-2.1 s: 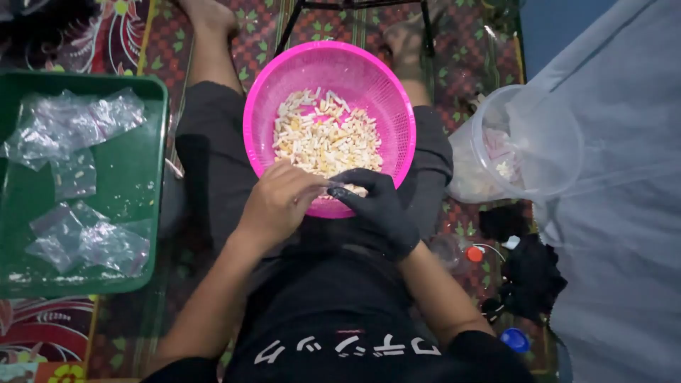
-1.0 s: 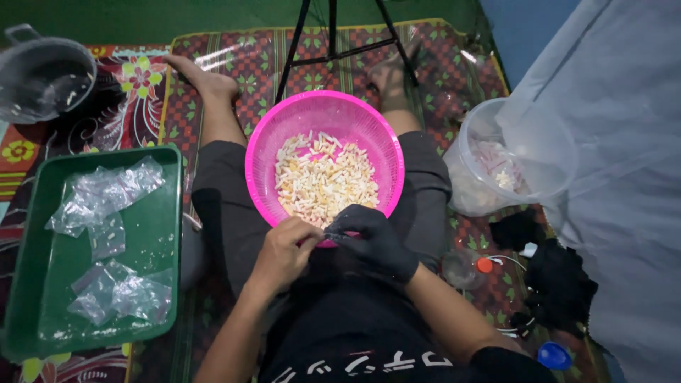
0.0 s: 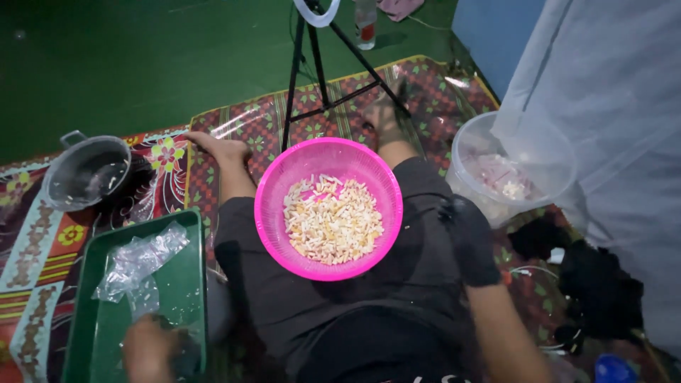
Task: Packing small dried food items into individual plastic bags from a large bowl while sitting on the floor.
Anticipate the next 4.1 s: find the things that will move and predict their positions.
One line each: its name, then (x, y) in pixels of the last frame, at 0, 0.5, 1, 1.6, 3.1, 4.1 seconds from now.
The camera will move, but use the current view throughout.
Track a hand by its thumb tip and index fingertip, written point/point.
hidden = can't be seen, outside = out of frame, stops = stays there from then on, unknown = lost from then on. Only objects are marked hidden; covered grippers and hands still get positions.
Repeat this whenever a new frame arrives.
small clear zip bag: hidden hidden hidden hidden (150, 338) (265, 258)
left hand: (180, 337)/(159, 325) (180, 338)/(163, 319) (169, 333)/(159, 323) (161, 332)/(156, 333) (147, 352)/(139, 335) (252, 268)/(247, 264)
right hand: (456, 209)/(449, 198) (408, 244)/(398, 234) (413, 242)/(410, 232) (418, 245)/(420, 238) (437, 235)/(412, 204) (391, 295)/(375, 282)

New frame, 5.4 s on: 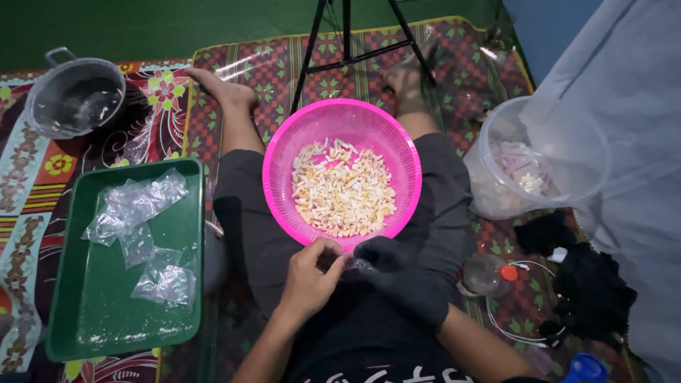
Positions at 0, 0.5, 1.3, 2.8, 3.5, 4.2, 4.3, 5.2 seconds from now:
small clear zip bag: (353, 261) (362, 241) (334, 233) (289, 220) (349, 232) (356, 233) (354, 233) (348, 231)
left hand: (344, 260)/(342, 258) (344, 263)/(352, 260) (337, 241)/(336, 240) (287, 228)/(284, 227) (349, 242)/(348, 237) (354, 249)/(353, 240) stops
right hand: (361, 271)/(357, 255) (364, 269)/(361, 254) (365, 242)/(362, 229) (318, 223)/(302, 189) (329, 188)/(324, 165) (323, 208)/(317, 203) (336, 196)/(331, 187) (368, 183)/(372, 165)

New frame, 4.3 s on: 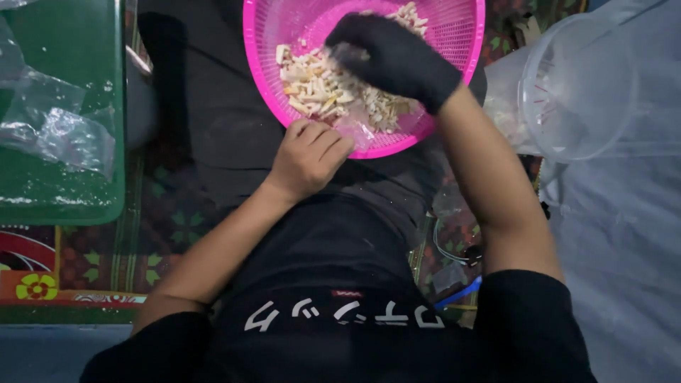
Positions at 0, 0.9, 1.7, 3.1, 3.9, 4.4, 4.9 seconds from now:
small clear zip bag: (355, 128) (348, 122) (348, 114) hidden (281, 40) (281, 38) (284, 47)
right hand: (342, 59)/(336, 41) (386, 53)/(403, 26) (330, 24)/(335, 8) (301, 99)/(333, 55) (369, 84)/(377, 75) (339, 87)/(342, 43) (326, 52)/(331, 12)

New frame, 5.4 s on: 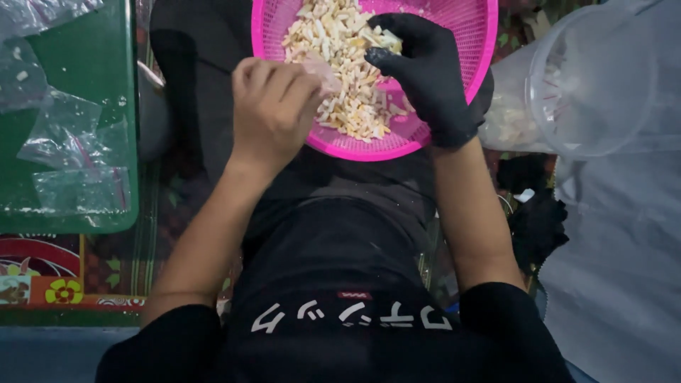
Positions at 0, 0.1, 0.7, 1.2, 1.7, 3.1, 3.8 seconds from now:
small clear zip bag: (320, 77) (325, 77) (349, 79) (346, 81) (356, 104) (522, 78) hidden
pink plastic colander bowl: (375, 45) (372, 46) (370, 50) (376, 21) stops
left hand: (324, 86)/(317, 82) (329, 87)/(322, 84) (344, 86)/(338, 81) (346, 91)/(334, 88) (348, 107)/(340, 104) (294, 109)/(286, 84) (100, 122)/(70, 100)
right hand: (373, 63)/(377, 24) (379, 67)/(380, 26) (375, 87)/(364, 44) (375, 84)/(374, 53) (358, 120)/(362, 93) (567, 78)/(559, 79) (487, 138)/(480, 140)

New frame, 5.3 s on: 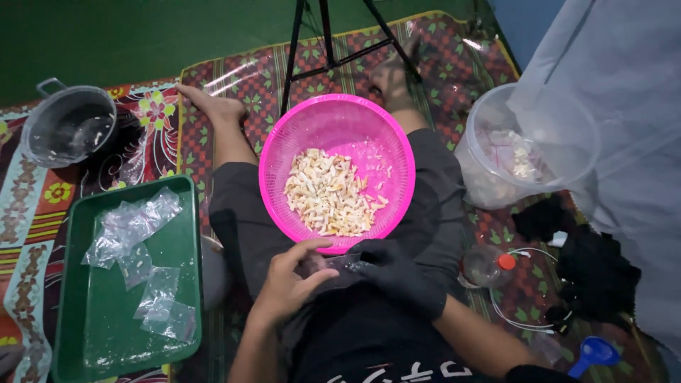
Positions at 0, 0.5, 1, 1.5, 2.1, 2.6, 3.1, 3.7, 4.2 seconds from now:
small clear zip bag: (332, 270) (339, 244) (356, 235) (350, 235) (348, 248) (336, 246) (346, 237) (312, 234) (311, 236)
left hand: (333, 275)/(330, 247) (321, 255)/(318, 250) (338, 262)/(340, 257) (344, 263)/(343, 265) (337, 269)/(346, 256) (340, 254)/(340, 253) (347, 256)/(347, 253) (312, 245)/(309, 244) (309, 246)/(305, 243)
right hand: (360, 272)/(348, 259) (367, 246)/(368, 227) (350, 265)/(347, 249) (354, 262)/(350, 248) (359, 268)/(355, 249) (350, 264)/(351, 243) (353, 256)/(354, 236) (369, 216)/(369, 197) (360, 222)/(355, 203)

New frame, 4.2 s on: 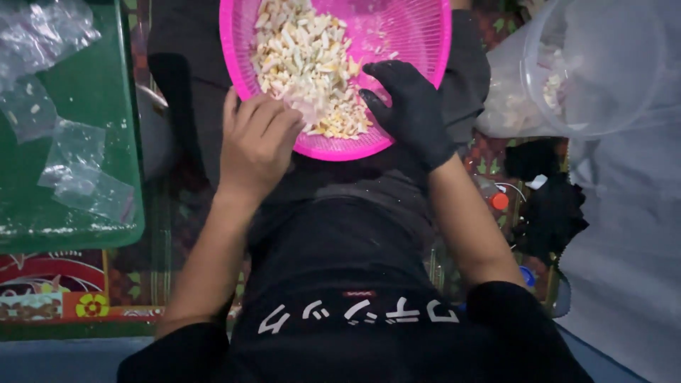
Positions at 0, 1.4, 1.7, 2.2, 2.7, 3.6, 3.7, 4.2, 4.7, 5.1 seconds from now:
small clear zip bag: (304, 106) (304, 101) (320, 100) (329, 98) (335, 99) (349, 138) (347, 142) (347, 134) (579, 91) hidden
small clear zip bag: (96, 195) (96, 195) (96, 195) (96, 195) (96, 195) (96, 195) (96, 195) (96, 195) (104, 171) (108, 161)
left hand: (300, 120)/(296, 114) (304, 110)/(300, 104) (318, 109)/(314, 109) (333, 112)/(321, 109) (337, 115)/(328, 111) (337, 143)/(340, 124) (334, 144)/(337, 137) (325, 145)/(321, 130) (138, 131)/(75, 112) (114, 169)/(82, 140)
right hand: (366, 99)/(369, 70) (351, 120)/(346, 102) (356, 105)/(347, 80) (364, 98)/(349, 70) (354, 108)/(351, 88) (348, 146)/(350, 135) (349, 149)/(351, 137) (371, 131)/(373, 125) (598, 110)/(599, 87) (528, 97)/(528, 75)

